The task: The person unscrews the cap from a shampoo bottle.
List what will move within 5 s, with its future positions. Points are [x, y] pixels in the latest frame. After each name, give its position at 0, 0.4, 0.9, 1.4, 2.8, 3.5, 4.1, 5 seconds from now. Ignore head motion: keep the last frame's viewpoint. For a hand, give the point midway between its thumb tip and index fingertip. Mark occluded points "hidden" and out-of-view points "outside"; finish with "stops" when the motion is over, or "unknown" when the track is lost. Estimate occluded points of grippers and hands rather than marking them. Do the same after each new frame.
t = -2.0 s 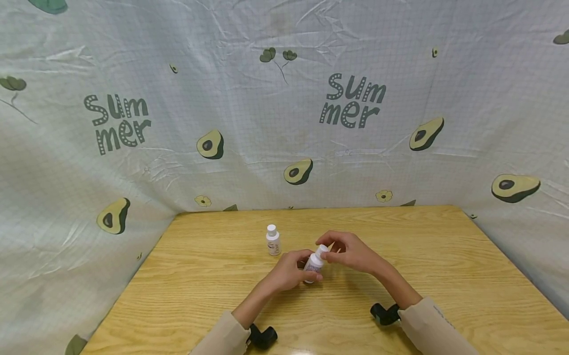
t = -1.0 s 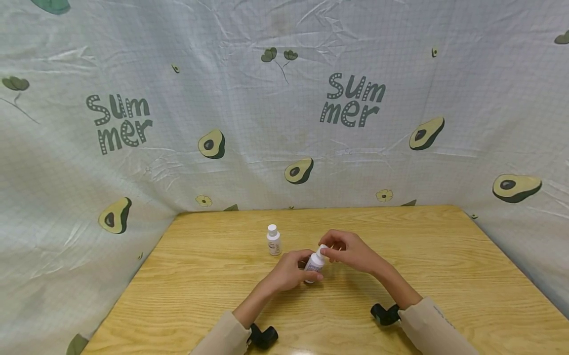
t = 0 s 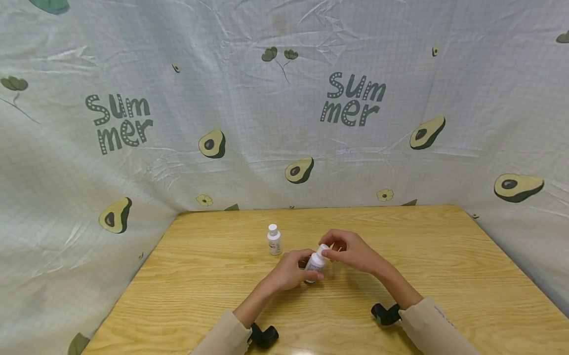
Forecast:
small white shampoo bottle: [315, 266] [315, 266] [314, 267] [314, 266] [319, 232] [318, 224] stops
white bottle cap: [323, 249] [323, 249] [331, 241] [345, 232] [354, 235] [354, 235] [354, 235] [350, 231]
left hand: [319, 269] [319, 269] [319, 270] [319, 269] [321, 231] [319, 222] [319, 221] [312, 228]
right hand: [317, 250] [318, 250] [326, 241] [339, 232] [347, 233] [349, 235] [349, 236] [345, 231]

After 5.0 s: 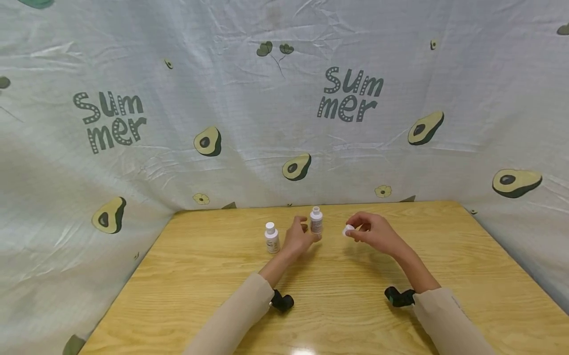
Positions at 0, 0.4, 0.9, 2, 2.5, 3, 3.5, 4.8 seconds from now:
white bottle cap: [348, 230] [343, 227] [339, 223] [336, 225] stops
small white shampoo bottle: [272, 239] [272, 239] hidden [273, 238] [273, 237] [272, 238] [273, 238] [302, 259]
left hand: [309, 226] [310, 239] [281, 219] [269, 237] [271, 237] [271, 236] [272, 237] [305, 257]
right hand: [342, 230] [336, 226] [332, 221] [331, 225] [330, 226] [334, 226] [335, 230] [321, 246]

